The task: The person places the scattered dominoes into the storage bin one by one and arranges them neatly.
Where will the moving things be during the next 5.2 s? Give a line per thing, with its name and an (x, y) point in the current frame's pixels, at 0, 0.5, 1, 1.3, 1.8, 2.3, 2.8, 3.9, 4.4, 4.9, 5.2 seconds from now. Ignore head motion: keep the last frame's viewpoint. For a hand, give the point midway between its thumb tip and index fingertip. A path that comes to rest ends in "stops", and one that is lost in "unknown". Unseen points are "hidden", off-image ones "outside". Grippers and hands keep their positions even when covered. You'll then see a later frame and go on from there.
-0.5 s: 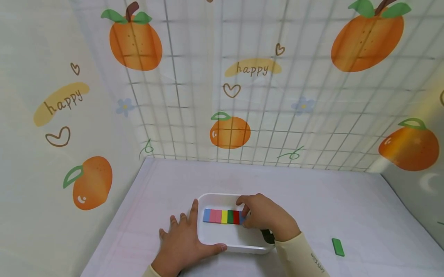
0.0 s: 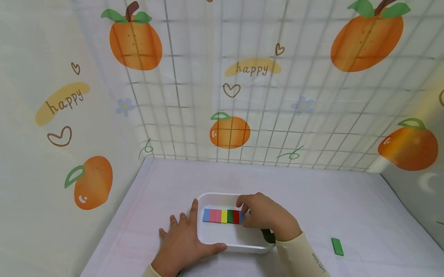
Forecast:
right hand: (253, 213) (262, 203) (289, 217) (301, 225) (318, 230) (323, 230) (331, 235) (342, 241) stops

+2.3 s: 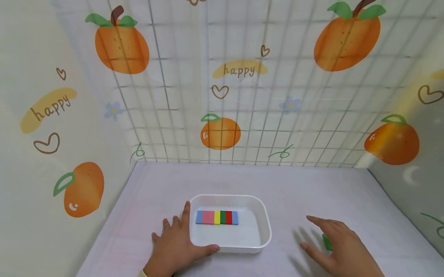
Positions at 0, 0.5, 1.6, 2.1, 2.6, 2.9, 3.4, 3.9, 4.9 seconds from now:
green domino: (327, 242) (327, 242) (329, 243) (329, 243) (329, 242) (328, 241) (324, 238) (313, 233) (292, 221)
right hand: (312, 226) (321, 230) (332, 236) (333, 235) (333, 235) (332, 234) (329, 231) (320, 227) (299, 215)

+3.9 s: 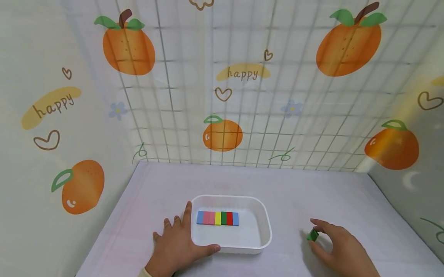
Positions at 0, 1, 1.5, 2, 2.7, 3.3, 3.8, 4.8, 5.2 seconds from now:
green domino: (313, 235) (292, 223) (261, 201) (245, 185) (239, 184) (232, 188) (229, 214) (241, 216) (241, 217)
right hand: (320, 230) (300, 217) (271, 197) (257, 182) (250, 182) (244, 188) (241, 209) (251, 210) (251, 211)

